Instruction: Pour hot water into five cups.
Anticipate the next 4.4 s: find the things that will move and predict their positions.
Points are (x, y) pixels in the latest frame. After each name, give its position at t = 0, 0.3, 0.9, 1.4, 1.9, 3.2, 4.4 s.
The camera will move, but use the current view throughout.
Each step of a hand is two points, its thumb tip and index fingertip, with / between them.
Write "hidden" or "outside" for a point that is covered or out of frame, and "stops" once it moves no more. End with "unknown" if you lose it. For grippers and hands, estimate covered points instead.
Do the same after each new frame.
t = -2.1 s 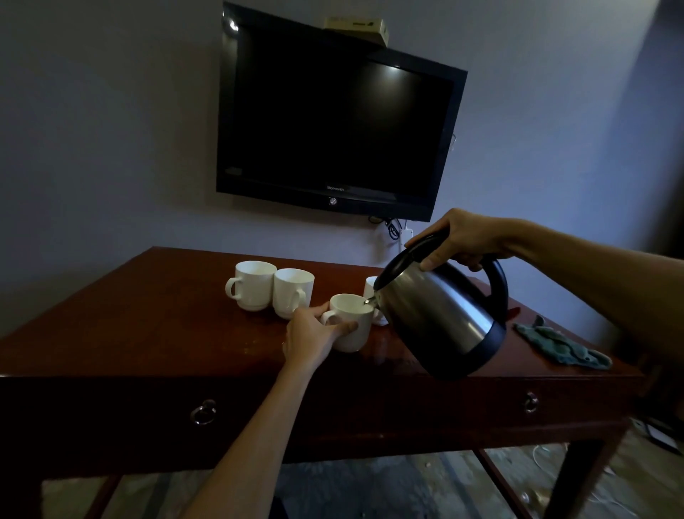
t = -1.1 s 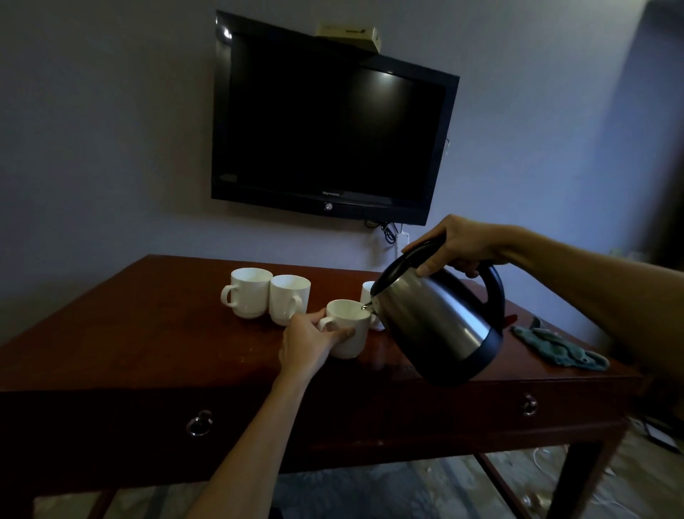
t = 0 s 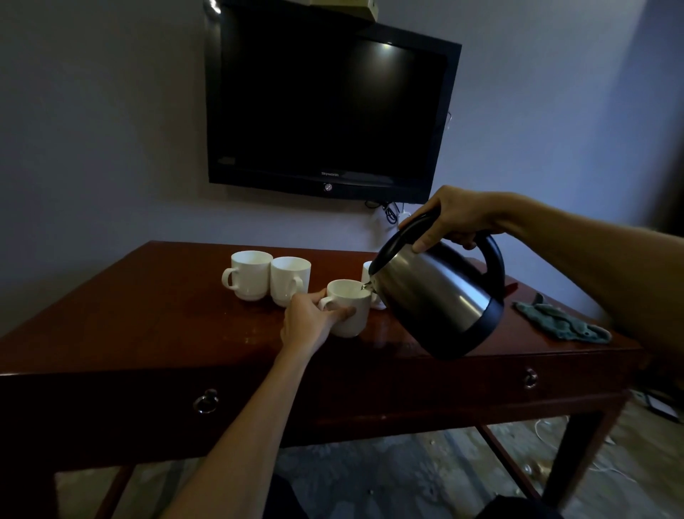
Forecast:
stainless steel kettle with black handle: (437, 287) (436, 288) (435, 287) (434, 287) (434, 285) (433, 283) (450, 305)
right hand: (417, 245)/(406, 234) (416, 247)/(406, 234) (413, 246)/(403, 235) (413, 244)/(399, 232) (410, 242)/(396, 231) (407, 241)/(397, 230) (475, 277)/(473, 250)

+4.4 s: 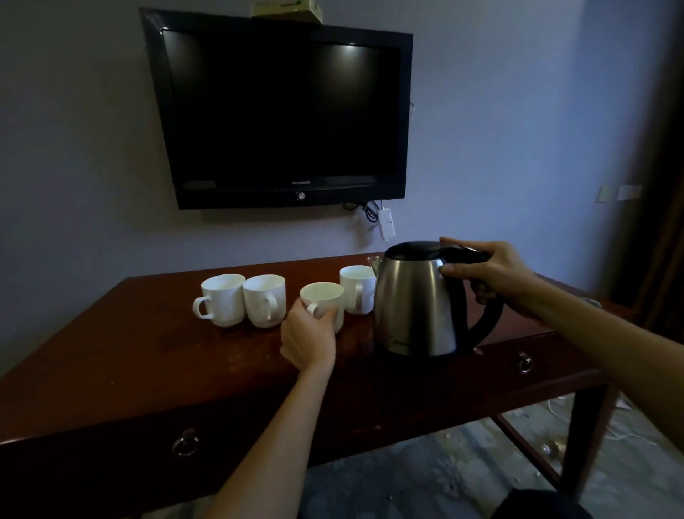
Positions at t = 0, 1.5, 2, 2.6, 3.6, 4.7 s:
stainless steel kettle with black handle: (425, 303) (417, 305) (415, 303) (399, 301) (377, 296) (371, 288)
white ceramic mug: (323, 307) (313, 288) stops
white ceramic mug: (265, 300) (265, 297) (268, 305) (297, 327) stops
left hand: (334, 306)/(311, 301) (272, 304)/(237, 305) (282, 309)/(241, 305) (303, 323)/(275, 303) (298, 328)/(274, 306) (301, 329)/(280, 308)
right hand: (445, 272)/(441, 243) (436, 274)/(435, 241) (434, 272)/(431, 238) (399, 262)/(386, 234) (356, 257)/(338, 238) (337, 251)/(319, 234)

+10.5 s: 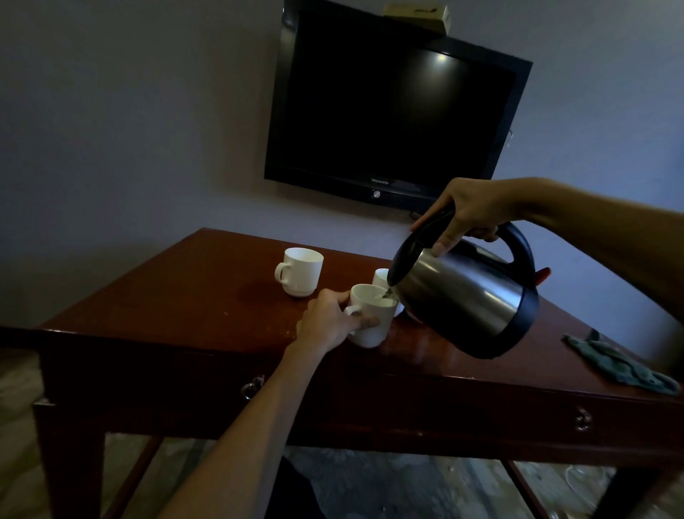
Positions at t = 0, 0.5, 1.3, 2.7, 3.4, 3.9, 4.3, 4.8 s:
stainless steel kettle with black handle: (464, 288) (463, 287) (464, 286) (462, 284) (466, 277) stops
right hand: (436, 246)/(415, 231) (435, 245)/(414, 231) (434, 243)/(413, 227) (434, 241)/(410, 226) (436, 233)/(413, 220) stops

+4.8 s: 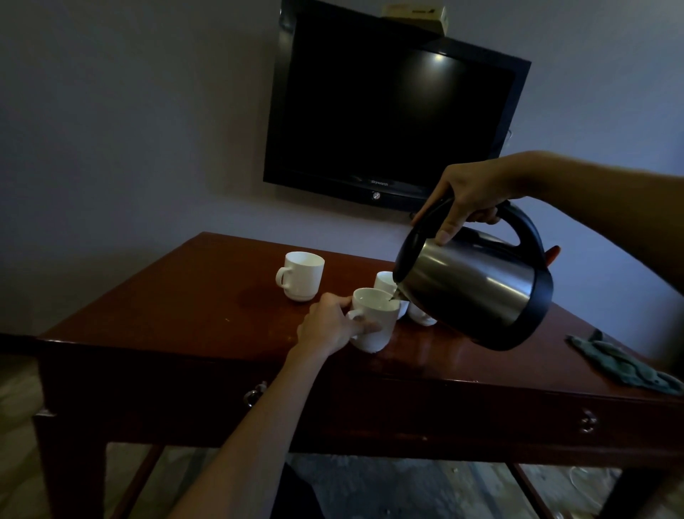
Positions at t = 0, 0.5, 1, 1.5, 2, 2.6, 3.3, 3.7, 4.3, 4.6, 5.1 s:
stainless steel kettle with black handle: (473, 277) (471, 277) (468, 278) (466, 278) (463, 282) (466, 304) (459, 316) (463, 319) (459, 319) (451, 316) (433, 308)
white ceramic mug: (373, 319) (373, 319) (373, 319) (373, 319) (374, 319) (356, 306) (356, 287) stops
white ceramic mug: (302, 276) (302, 276) (302, 276) (302, 276) (302, 276) (302, 276) (302, 276) (302, 276) (305, 276) (294, 281) (322, 306)
left hand: (382, 323)/(362, 310) (382, 323)/(360, 304) (382, 323)/(361, 305) (382, 322)/(358, 303) (383, 322)/(360, 305) (372, 309)/(345, 301) (369, 290)/(348, 286) (373, 270)/(332, 258) (308, 278)/(260, 250) (311, 282)/(280, 273) (333, 306)/(302, 288)
right hand: (440, 234)/(416, 223) (436, 232)/(415, 223) (434, 232)/(413, 222) (434, 231)/(412, 223) (443, 233)/(421, 219) (492, 267)/(486, 243) (490, 290)/(486, 261) (498, 297)/(491, 264) (491, 299)/(489, 268) (483, 291)/(479, 262) (437, 266)/(428, 239)

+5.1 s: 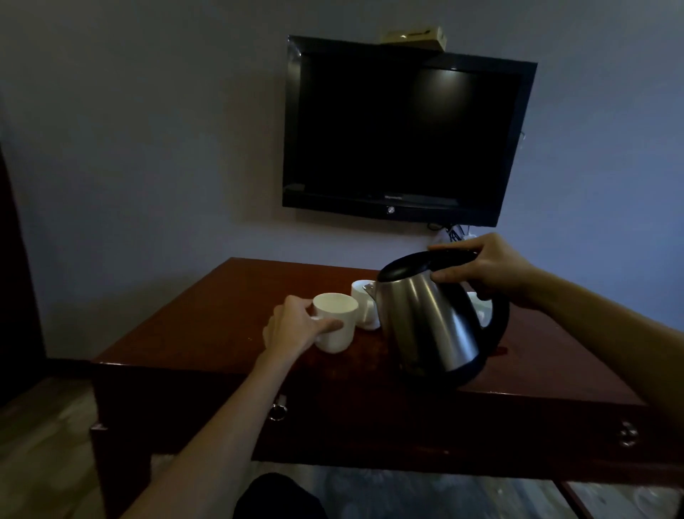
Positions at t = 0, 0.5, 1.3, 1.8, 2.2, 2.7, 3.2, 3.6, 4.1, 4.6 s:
stainless steel kettle with black handle: (435, 319) (433, 309) (421, 287) (419, 281) (414, 276) (409, 274) (411, 272) (413, 259) (408, 255) (411, 252)
left hand: (342, 321)/(315, 306) (350, 327)/(322, 308) (349, 328)/(318, 304) (350, 329)/(322, 306) (349, 329)/(329, 311) (349, 327)/(327, 310) (348, 327)/(327, 311) (348, 327)/(326, 310) (348, 326)/(326, 313) (348, 327)/(330, 316)
right hand: (435, 278)/(427, 252) (416, 267)/(401, 247) (391, 261)/(371, 243) (387, 256)/(366, 240) (381, 252)/(358, 238) (375, 250)/(354, 239) (376, 248)/(355, 238) (376, 237)/(352, 227) (372, 234)/(347, 223) (374, 230)/(346, 219)

